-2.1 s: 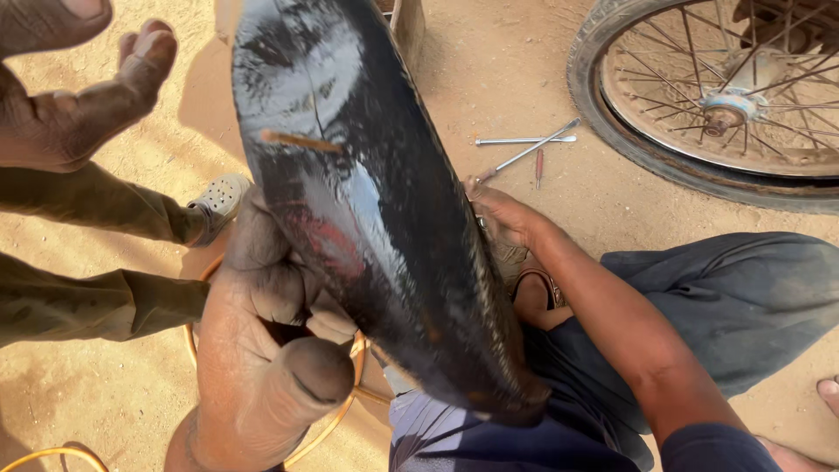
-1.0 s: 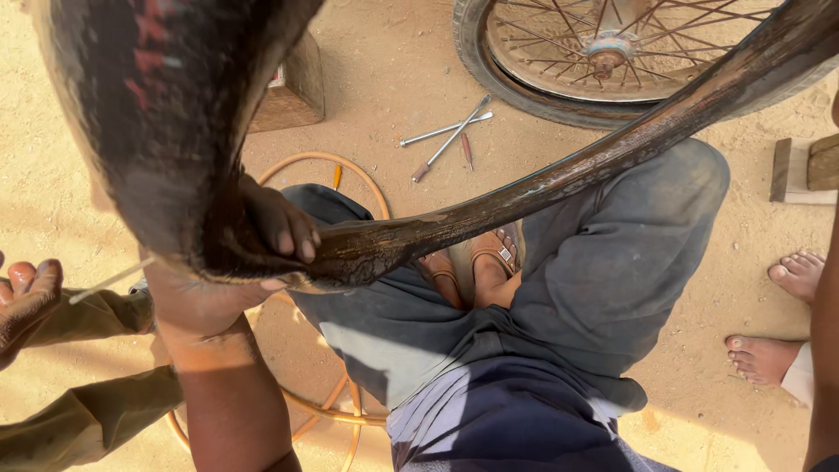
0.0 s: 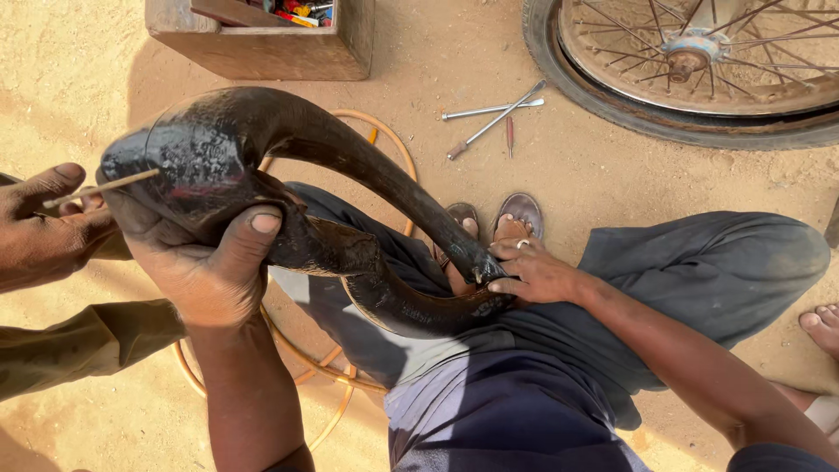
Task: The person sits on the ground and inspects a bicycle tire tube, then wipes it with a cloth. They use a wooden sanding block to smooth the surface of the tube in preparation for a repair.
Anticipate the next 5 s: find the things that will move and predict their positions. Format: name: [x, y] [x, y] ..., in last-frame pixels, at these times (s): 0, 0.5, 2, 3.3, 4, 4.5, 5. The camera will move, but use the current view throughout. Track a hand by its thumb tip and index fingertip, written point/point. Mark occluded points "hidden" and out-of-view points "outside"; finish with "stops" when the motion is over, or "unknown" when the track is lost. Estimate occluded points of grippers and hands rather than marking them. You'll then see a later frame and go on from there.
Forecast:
black rubber inner tube: [288, 184] [300, 175] [683, 231] [743, 275] [692, 249] stops
thin wooden stick: [102, 187] [135, 162] hidden [616, 120] [605, 156] [608, 164] [613, 166]
left hand: [264, 207]/[159, 145] [279, 150]/[148, 120] [563, 122]/[547, 121] [645, 171]/[633, 140] [637, 183]/[625, 182] [641, 194]/[625, 191] [644, 199]/[628, 192]
right hand: [494, 294]/[490, 274] [485, 307]/[498, 278] [824, 274]/[822, 244] outside [760, 248]/[728, 236] [750, 247]/[714, 236] [746, 249]/[706, 240]

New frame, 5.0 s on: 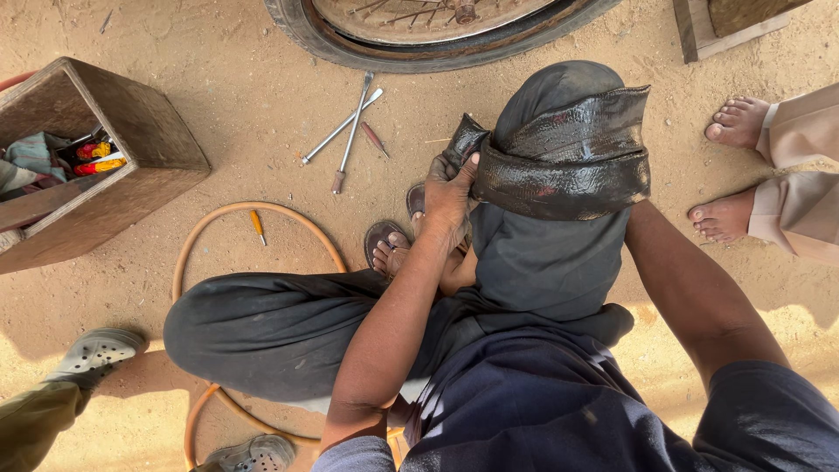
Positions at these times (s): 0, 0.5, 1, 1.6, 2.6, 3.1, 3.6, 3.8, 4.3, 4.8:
black rubber inner tube: [561, 164] [555, 160] [534, 154] [485, 122] [505, 247] [421, 193] [399, 193] [330, 91] [362, 67] [440, 71]
thin wooden stick: [437, 140] hidden hidden [407, 181] [370, 187] [252, 155] [313, 135] [345, 110] [395, 111] [458, 62]
wooden toolbox: [89, 160] [89, 160] [89, 160] [89, 160] [89, 160] [89, 160] [89, 160] [89, 160] [25, 262] [57, 243]
left hand: [477, 153]/[468, 151] [473, 155]/[459, 149] [447, 169]/[426, 143] [423, 183]/[381, 128] [411, 186]/[387, 114] [295, 136]/[236, 81] [329, 130]/[266, 77] [358, 147]/[271, 75] [159, 163]/[100, 175] [159, 189]/[154, 207]
right hand: [606, 124]/[573, 135] [611, 114]/[576, 129] [684, 113]/[672, 84] [462, 270]/[454, 223] [613, 109]/[650, 51] [532, 45]/outside unknown

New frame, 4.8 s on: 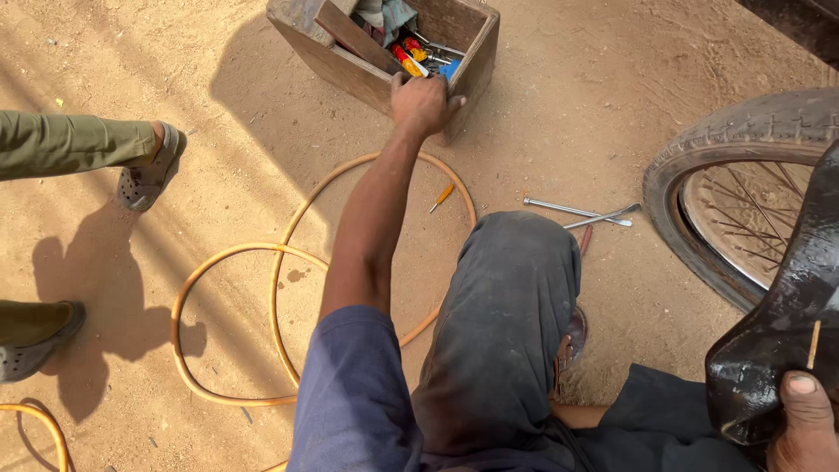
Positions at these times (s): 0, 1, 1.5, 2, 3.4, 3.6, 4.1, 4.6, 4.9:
black rubber inner tube: [787, 328] [762, 335] [766, 315] [768, 317] [779, 312] [806, 289] [780, 291] [796, 270] [776, 292]
thin wooden stick: [813, 345] [790, 313] [763, 296] [754, 293] [732, 294] [744, 313] [728, 314] stops
wooden toolbox: [387, 55] [320, 217] [335, 220] stops
pink and grey checked cloth: [384, 16] [384, 16] [338, 200] [211, 279] [832, 457] [808, 432] [701, 411] [706, 380] [713, 399]
left hand: [462, 100]/[439, 101] [371, 296]/[348, 272] [349, 221]/[343, 218] [119, 303]/[149, 278] [735, 277]/[767, 284] [753, 299]/[774, 304] [735, 287]/[741, 295] [736, 296]/[744, 301] [734, 295]/[745, 287]
right hand: [795, 365]/[793, 354] [787, 360]/[764, 350] [785, 357]/[771, 339] [781, 363]/[791, 343] outside outside [706, 408]/[715, 366] [728, 364]/[787, 340] [729, 409]/[761, 382]

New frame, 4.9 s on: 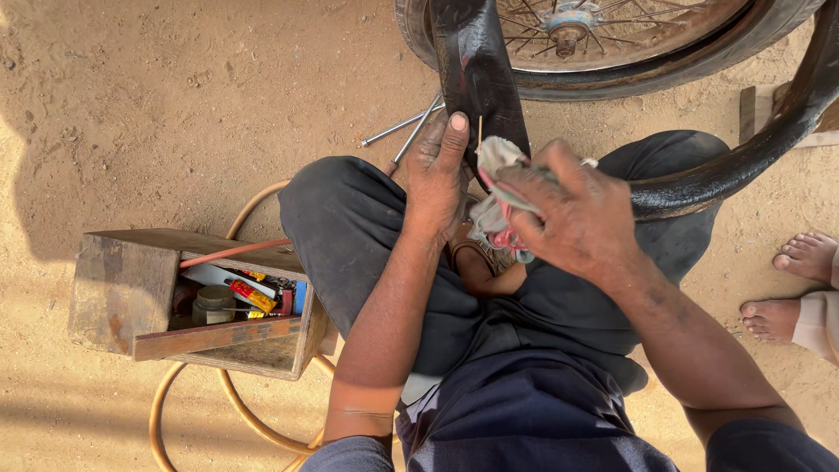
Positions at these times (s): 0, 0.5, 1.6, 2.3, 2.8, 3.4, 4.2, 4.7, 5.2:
black rubber inner tube: [485, 92] [489, 105] [519, 100] [524, 82] [518, 84] [528, 117] [518, 118] [520, 125] [521, 116]
thin wooden stick: [480, 134] [509, 131] [513, 126] [521, 129] [526, 130] [524, 137] [511, 134] [518, 142] [525, 142]
pink and grey checked cloth: [501, 197] [546, 165] [545, 184] [531, 170] [543, 165] [602, 173] [485, 157] [476, 143] [479, 141]
left hand: [457, 118]/[477, 104] [506, 144]/[497, 112] [475, 125]/[507, 107] [470, 112]/[530, 114] [458, 117]/[521, 105] [495, 125]/[519, 99] [525, 155]/[492, 102] [515, 139]/[500, 100] [519, 141]/[507, 105]
right hand: [521, 194]/[508, 160] [520, 101]/[479, 85] [576, 181]/[569, 149] [524, 153]/[514, 116] [518, 163]/[506, 130] [654, 110]/[654, 93] [544, 82]/[528, 87] [524, 64]/[519, 48] [543, 120]/[555, 99]

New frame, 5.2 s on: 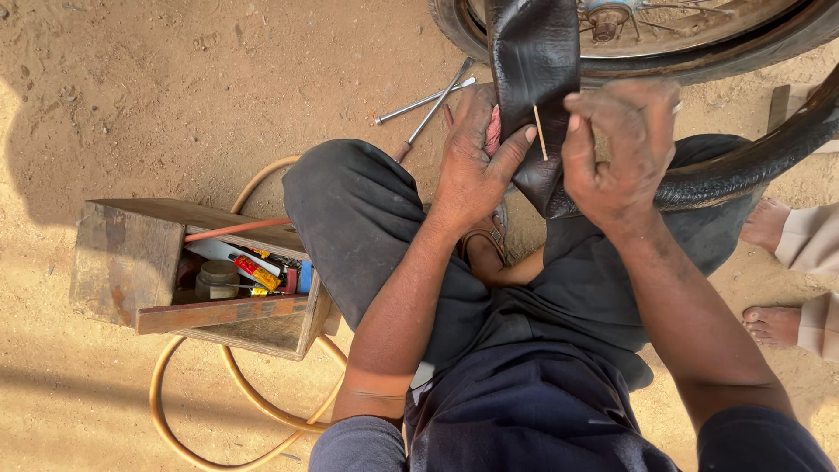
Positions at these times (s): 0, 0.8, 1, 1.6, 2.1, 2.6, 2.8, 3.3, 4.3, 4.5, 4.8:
black rubber inner tube: [537, 105] [535, 173] [536, 188] [539, 120] [520, 124] [473, 143] [463, 139] [442, 140] [451, 152] [487, 129] [510, 103]
thin wooden stick: [540, 132] [638, 24] [556, 12] outside [622, 9] [667, 191] [680, 218] [664, 227] [634, 248] [566, 259] [297, 299]
pink and grey checked cloth: [493, 131] [491, 132] [493, 138] [490, 139] [481, 159] [439, 184] [431, 186] [409, 171] [417, 187] [448, 176] [469, 140]
left hand: [535, 131]/[523, 92] [534, 137]/[519, 83] [537, 142]/[516, 80] [535, 143]/[527, 98] [524, 162]/[518, 115] [480, 182]/[467, 144] [467, 182]/[456, 143] [459, 181]/[449, 147] [457, 180]/[449, 151] [489, 178]/[481, 144] [498, 154]/[484, 122]
right hand: [562, 110]/[576, 87] outside/[632, 30] outside/[569, 7] outside outside [710, 174]/[678, 176] [724, 202]/[690, 200] [701, 214]/[674, 214] [672, 229]/[642, 232] [590, 238]/[564, 242] [321, 289]/[305, 284]

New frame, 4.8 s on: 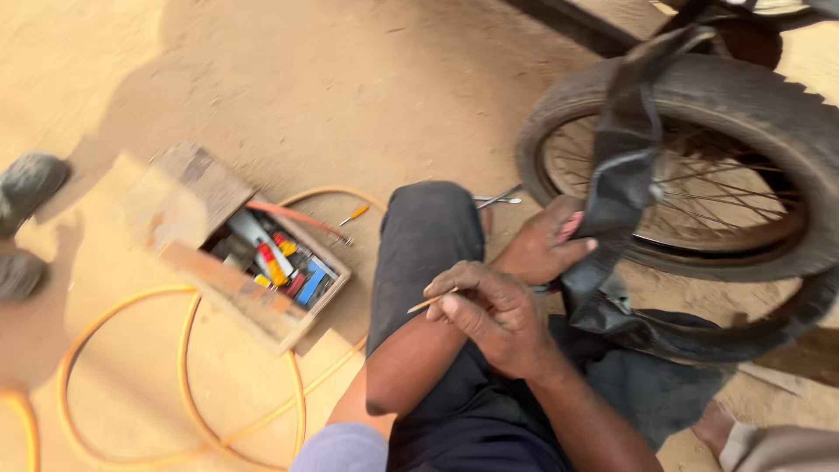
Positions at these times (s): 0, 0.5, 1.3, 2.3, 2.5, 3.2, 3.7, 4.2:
black rubber inner tube: [616, 210] [558, 199] [614, 135] [626, 197] [645, 188] [654, 191] [654, 170] [650, 156]
pink and grey checked cloth: [570, 226] [542, 166] [570, 198] [584, 205] [599, 211] [602, 216] [604, 212] [615, 217]
wooden sanding block: [233, 286] [233, 286] [244, 284] [560, 261] [722, 259] [743, 239] [698, 230] [671, 231]
left hand: [592, 245]/[587, 216] [562, 189]/[558, 148] [579, 212]/[577, 184] [621, 219]/[608, 178] [626, 230]/[630, 181] [622, 231]/[636, 207] [619, 227]/[638, 203] [636, 230]/[649, 209]
right hand: [453, 301]/[438, 292] [260, 299]/[226, 276] [257, 297]/[250, 272] [597, 308]/[567, 225] [705, 273]/[739, 224] [732, 216]/[816, 188] [692, 222]/[766, 189] [655, 242]/[731, 207]

